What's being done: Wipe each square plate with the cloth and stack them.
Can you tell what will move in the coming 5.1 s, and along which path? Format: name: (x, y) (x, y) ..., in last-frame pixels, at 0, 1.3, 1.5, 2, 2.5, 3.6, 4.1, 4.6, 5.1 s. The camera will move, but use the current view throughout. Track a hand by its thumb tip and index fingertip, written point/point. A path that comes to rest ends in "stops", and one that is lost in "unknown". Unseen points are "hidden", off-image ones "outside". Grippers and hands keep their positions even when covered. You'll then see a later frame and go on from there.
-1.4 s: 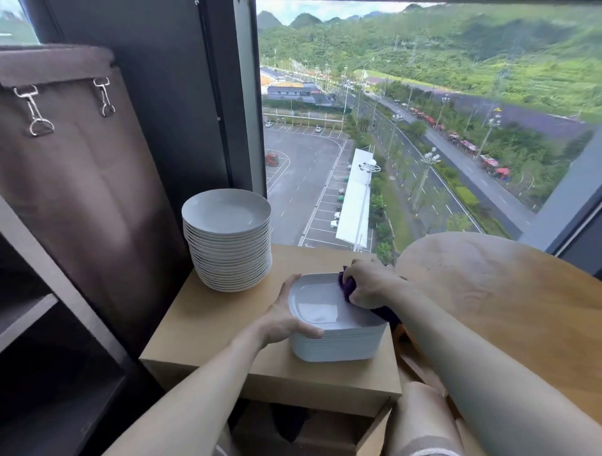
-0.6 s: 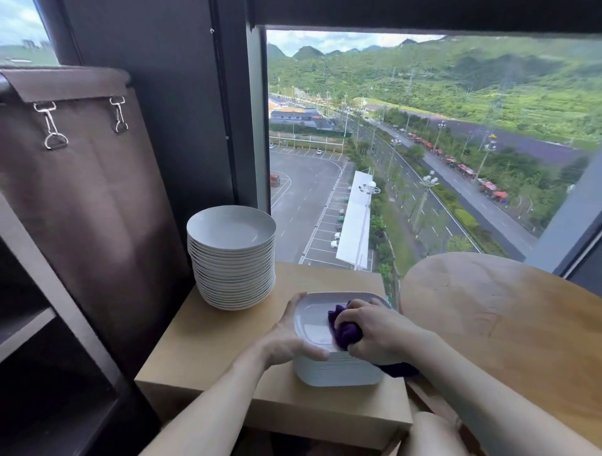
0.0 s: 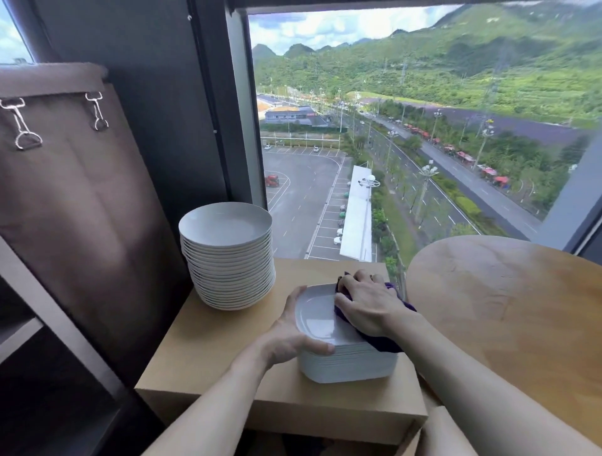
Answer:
purple cloth: (369, 320) (366, 309) (355, 308) (346, 317) (376, 303) (330, 292) (319, 299) (315, 306) (316, 308)
white rounded rectangular plate: (343, 313) (342, 313) (345, 316) (345, 314) (343, 312) (252, 287) (187, 331) (190, 338) (201, 333)
left hand: (330, 352)/(306, 286) (333, 351)/(310, 284) (331, 349)/(307, 283) (333, 350)/(307, 287) (304, 329)/(306, 293) (197, 291)/(206, 278) (136, 349)/(148, 347) (148, 347)/(158, 351) (200, 344)/(182, 305)
right hand: (335, 294)/(342, 294) (342, 285)/(340, 288) (319, 294)/(317, 294) (335, 322)/(328, 320) (352, 315)/(361, 298) (318, 304)/(322, 282) (306, 310)/(309, 291) (303, 312)/(307, 299) (301, 313)/(307, 301)

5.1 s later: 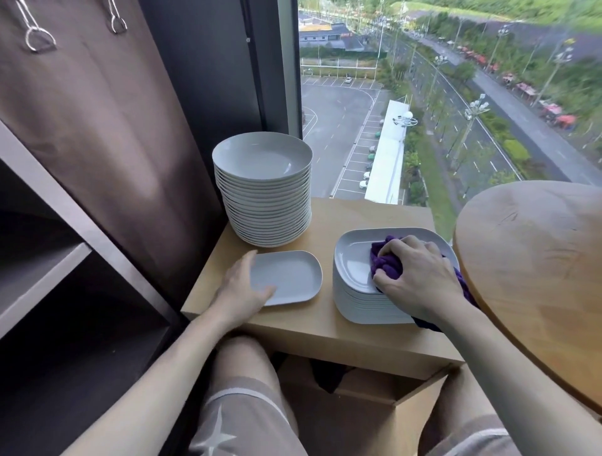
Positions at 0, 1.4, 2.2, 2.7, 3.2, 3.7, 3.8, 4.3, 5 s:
purple cloth: (389, 263) (368, 249) (380, 269) (387, 242) (400, 269) (373, 243) (385, 241) (419, 268) (370, 248)
left hand: (274, 286)/(253, 250) (372, 293)/(352, 234) (366, 297)/(349, 233) (374, 296)/(352, 232) (371, 297)/(351, 233) (374, 295)/(354, 231) (376, 298)/(354, 232) (369, 296)/(353, 234) (375, 295)/(355, 232)
right hand: (375, 267)/(379, 255) (360, 256)/(353, 233) (376, 279)/(356, 257) (379, 247)/(376, 225) (396, 281)/(378, 259) (366, 250)/(359, 226) (381, 250)/(374, 227) (415, 274)/(400, 251) (359, 251)/(358, 230)

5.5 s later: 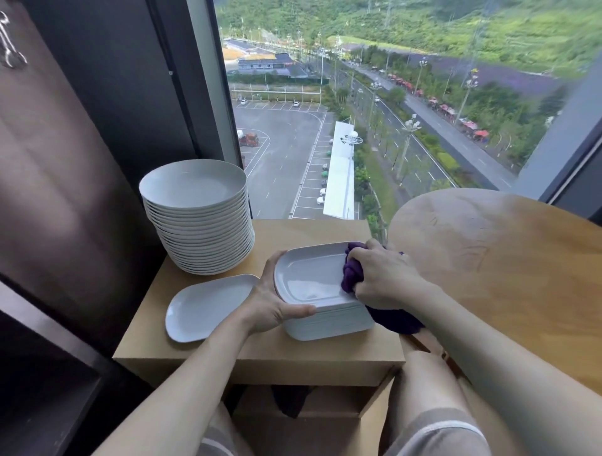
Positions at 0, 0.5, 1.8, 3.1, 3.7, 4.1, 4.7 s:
purple cloth: (358, 275) (296, 278) (334, 283) (343, 275) (333, 271) (326, 279) (325, 284)
white rounded rectangular plate: (327, 275) (332, 274) (329, 274) (304, 273) (224, 280) (209, 301) (219, 309)
left hand: (315, 313)/(292, 251) (308, 315)/(290, 255) (315, 312)/(293, 253) (254, 276)/(248, 269) (171, 293)/(182, 284) (157, 310)/(162, 301) (173, 318)/(169, 306)
right hand: (352, 276)/(353, 269) (291, 286)/(280, 265) (323, 290)/(329, 271) (333, 286)/(330, 260) (321, 286)/(320, 256) (314, 295)/(313, 266) (313, 300)/(314, 271)

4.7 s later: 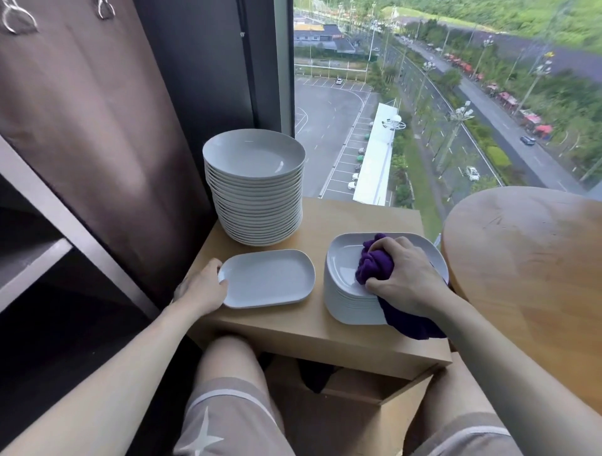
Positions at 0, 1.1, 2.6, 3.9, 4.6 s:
purple cloth: (379, 268) (385, 247) (372, 251) (414, 245) (399, 255)
left hand: (223, 280)/(219, 268) (366, 302)/(341, 233) (366, 302)/(340, 235) (369, 293)/(343, 229) (370, 292)/(343, 228)
right hand: (365, 282)/(368, 253) (368, 253)/(380, 231) (356, 261)/(357, 244) (370, 225)/(368, 227) (384, 249)/(377, 256)

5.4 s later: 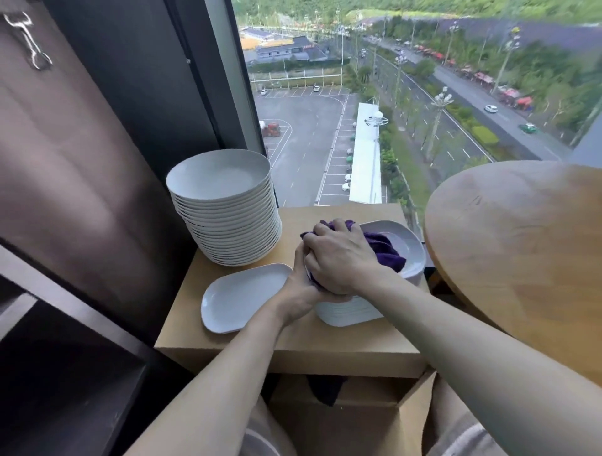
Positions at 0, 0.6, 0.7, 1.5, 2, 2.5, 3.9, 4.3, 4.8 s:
purple cloth: (365, 244) (393, 254) (407, 253) (367, 244) (394, 252) (400, 236) (395, 244) (374, 254) (364, 259)
white rounded rectangular plate: (365, 256) (356, 256) (357, 257) (363, 254) (359, 256) (361, 257) (339, 257) (249, 261) (242, 290)
left hand: (346, 303)/(323, 243) (346, 301)/(321, 239) (347, 302)/(321, 238) (344, 302)/(322, 246) (350, 301)/(320, 236) (351, 302)/(320, 236) (276, 253)/(272, 257) (194, 279)/(186, 287) (197, 307)/(188, 317)
right hand: (308, 248)/(312, 247) (360, 243)/(361, 254) (373, 235)/(375, 247) (309, 254)/(314, 259) (375, 246)/(376, 257) (374, 241)/(380, 233) (387, 268)/(382, 234) (367, 279)/(363, 241) (357, 281)/(355, 247)

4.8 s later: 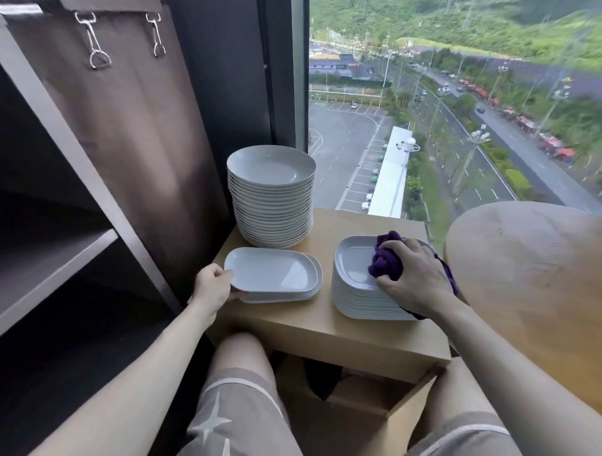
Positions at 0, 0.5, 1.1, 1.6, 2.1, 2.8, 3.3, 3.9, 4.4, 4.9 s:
purple cloth: (388, 260) (389, 262) (388, 260) (397, 259) (396, 252) (377, 265) (406, 248) (366, 266) (411, 259) (378, 261)
left hand: (229, 277)/(222, 282) (235, 285)/(225, 296) (363, 300)/(333, 236) (371, 294)/(344, 233) (368, 297)/(344, 242) stops
right hand: (380, 277)/(381, 249) (380, 278)/(381, 250) (375, 276)/(378, 247) (383, 274)/(386, 250) (371, 261)/(376, 240) (376, 283)/(358, 267) (401, 256)/(389, 242) (357, 272)/(345, 256) (399, 256)/(401, 239) (351, 249)/(360, 241)

